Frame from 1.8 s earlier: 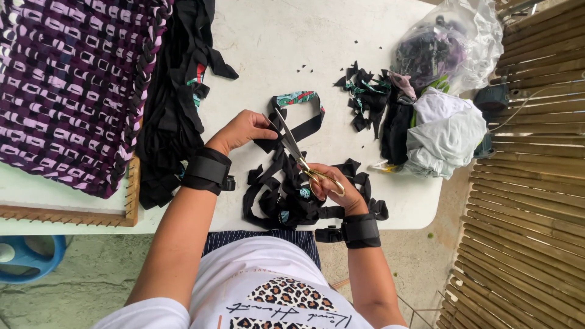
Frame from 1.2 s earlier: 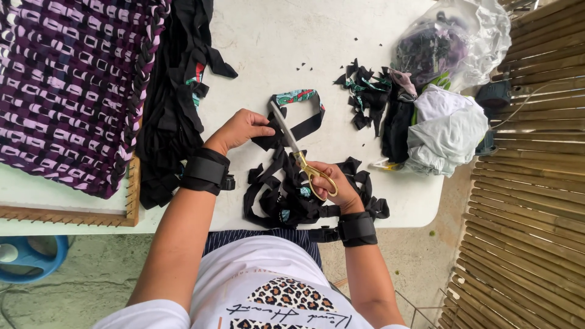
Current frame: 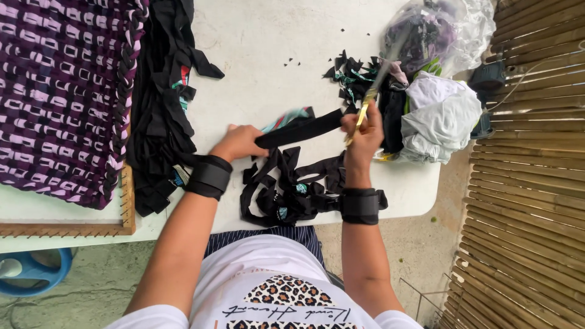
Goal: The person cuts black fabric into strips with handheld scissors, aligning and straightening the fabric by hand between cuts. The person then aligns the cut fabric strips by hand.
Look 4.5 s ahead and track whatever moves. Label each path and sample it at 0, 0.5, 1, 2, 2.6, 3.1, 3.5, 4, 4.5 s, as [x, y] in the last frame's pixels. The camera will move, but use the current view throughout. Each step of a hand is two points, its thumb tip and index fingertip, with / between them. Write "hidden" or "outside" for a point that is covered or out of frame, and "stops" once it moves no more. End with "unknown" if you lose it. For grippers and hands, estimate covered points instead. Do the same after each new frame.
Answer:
gold-handled scissors: [370, 94] [343, 93] [314, 84] [311, 110] [313, 110] [334, 81] [328, 76] [307, 122] [301, 126]
black fabric strip with teal patterned patch: [288, 133] [265, 154] [274, 140] [278, 121] [284, 118] [297, 120] [290, 118] [273, 129] [274, 130]
left hand: [267, 155]/[264, 151] [235, 172]/[230, 156] [301, 130]/[304, 119] [293, 95]/[290, 98] [297, 91]/[298, 91] [301, 104]/[301, 101] [303, 118]/[297, 108] [279, 101]/[278, 99] [281, 104]/[282, 104]
right hand: [347, 118]/[369, 98] [326, 121]/[342, 98] [304, 124]/[315, 92] [299, 149]/[308, 120] [300, 145]/[310, 122] [310, 116]/[327, 91] [303, 109]/[323, 84] [296, 153]/[307, 124] [292, 160]/[302, 132]

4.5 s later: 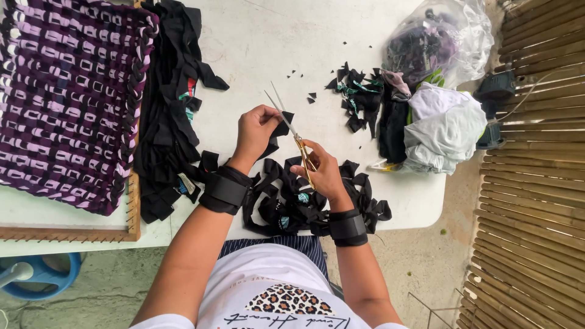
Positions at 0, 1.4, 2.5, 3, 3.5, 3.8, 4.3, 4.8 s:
gold-handled scissors: [297, 138] [302, 139] [315, 111] stops
black fabric strip with teal patterned patch: [273, 142] [277, 131] [262, 136] [256, 152] [242, 142] [244, 152] stops
long black fabric strip: [289, 170] [289, 170] [289, 170] [289, 170] [289, 170] [289, 170] [280, 160] [300, 157]
left hand: [279, 116]/[281, 116] [263, 108]/[260, 100] [272, 121]/[266, 116] [225, 112]/[208, 97] [279, 116]/[294, 128] [281, 136]/[281, 141] [244, 126]/[243, 130] [278, 172]/[274, 170]
right hand: [290, 170]/[301, 143] [299, 166]/[306, 140] [295, 129]/[299, 115] [290, 127]/[289, 121] [292, 129]/[290, 124] [295, 139]/[292, 136] [289, 168]/[292, 168] [331, 145]/[333, 145]

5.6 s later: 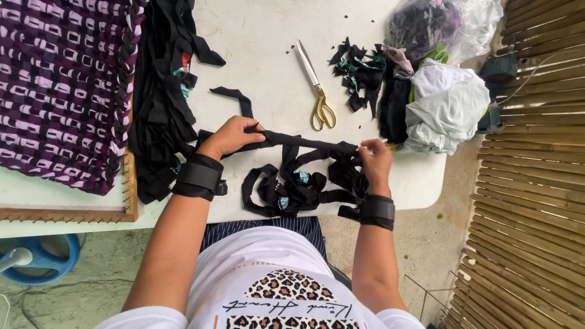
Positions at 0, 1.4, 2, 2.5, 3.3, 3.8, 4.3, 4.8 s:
long black fabric strip: [309, 143] [272, 133] [276, 131] [277, 128] [287, 118] [287, 120] [292, 128] [287, 125]
left hand: [263, 138]/[262, 135] [270, 123]/[267, 118] [273, 125]/[266, 112] [280, 140]/[283, 111] [285, 120]/[286, 114] [281, 120]/[280, 119] [288, 129]/[288, 125] [279, 121]/[280, 122]
right hand: [362, 149]/[364, 145] [273, 136]/[272, 132] [278, 132]/[280, 132] [290, 115]/[286, 118] [289, 119]/[288, 120] [292, 118]/[293, 118] [293, 117]/[291, 120] [282, 133]/[287, 120]

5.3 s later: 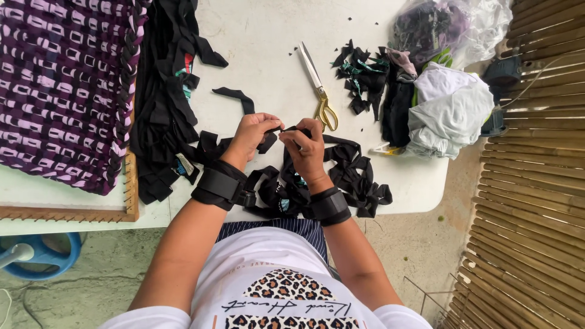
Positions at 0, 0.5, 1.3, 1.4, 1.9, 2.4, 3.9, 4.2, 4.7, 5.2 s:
long black fabric strip: [285, 130] [292, 134] [296, 135] [298, 135] [298, 136] [296, 138] [295, 133] [293, 133] [294, 137] [289, 146]
left hand: [277, 121]/[280, 122] [288, 132]/[288, 130] [288, 134]/[287, 131] [287, 134]/[286, 132] [288, 131]/[285, 130] [289, 131]/[288, 131] [290, 129]/[287, 132] [290, 125]/[285, 123] [290, 128]/[289, 126] [284, 148]/[275, 149]
right hand: [282, 140]/[284, 136] [294, 129]/[293, 128] [293, 136]/[291, 129] [294, 137]/[295, 132] [293, 133]/[293, 129] [290, 137]/[294, 134] [300, 132]/[303, 128] [297, 134]/[300, 133] [299, 128]/[290, 133] [292, 150]/[294, 160]

